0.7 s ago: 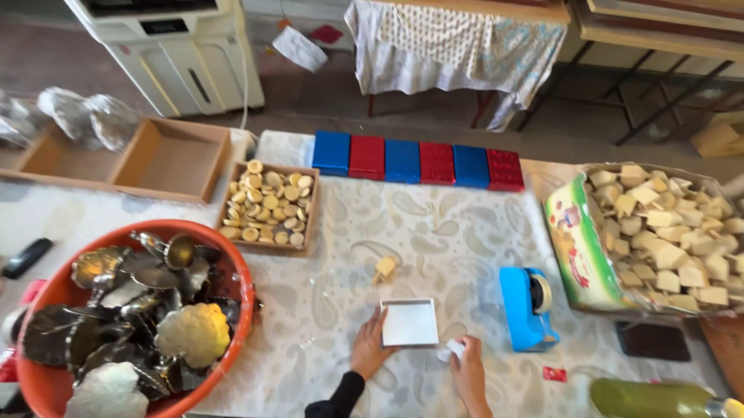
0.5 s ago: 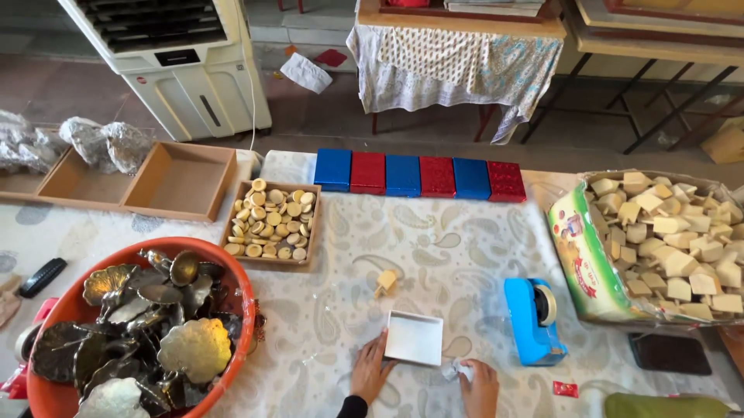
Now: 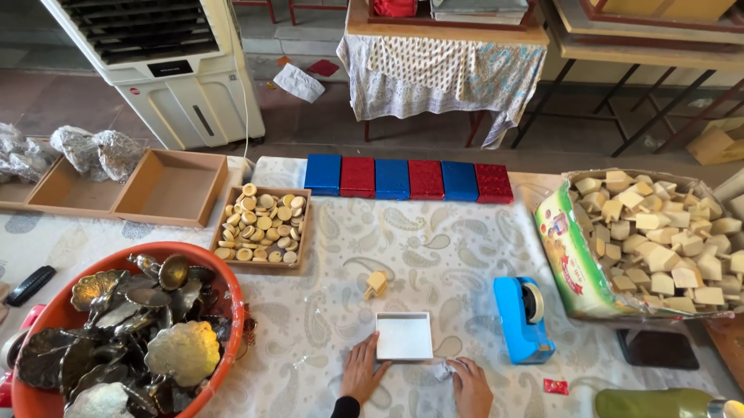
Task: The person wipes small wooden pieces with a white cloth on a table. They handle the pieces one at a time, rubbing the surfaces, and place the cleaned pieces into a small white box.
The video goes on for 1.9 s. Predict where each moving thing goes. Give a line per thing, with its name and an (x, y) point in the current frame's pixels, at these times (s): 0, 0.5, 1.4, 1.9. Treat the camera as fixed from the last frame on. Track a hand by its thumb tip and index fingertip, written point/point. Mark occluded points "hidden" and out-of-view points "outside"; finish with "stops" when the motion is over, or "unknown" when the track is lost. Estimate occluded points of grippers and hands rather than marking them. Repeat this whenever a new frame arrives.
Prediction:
small white cloth: (443, 370) (446, 366) (398, 347) (394, 338)
left hand: (390, 361)/(374, 331) (391, 363)/(375, 331) (404, 365)/(378, 329) (405, 359)/(384, 325)
right hand: (455, 374)/(450, 360) (455, 365)/(451, 356) (407, 348)/(398, 344) (397, 342)/(392, 333)

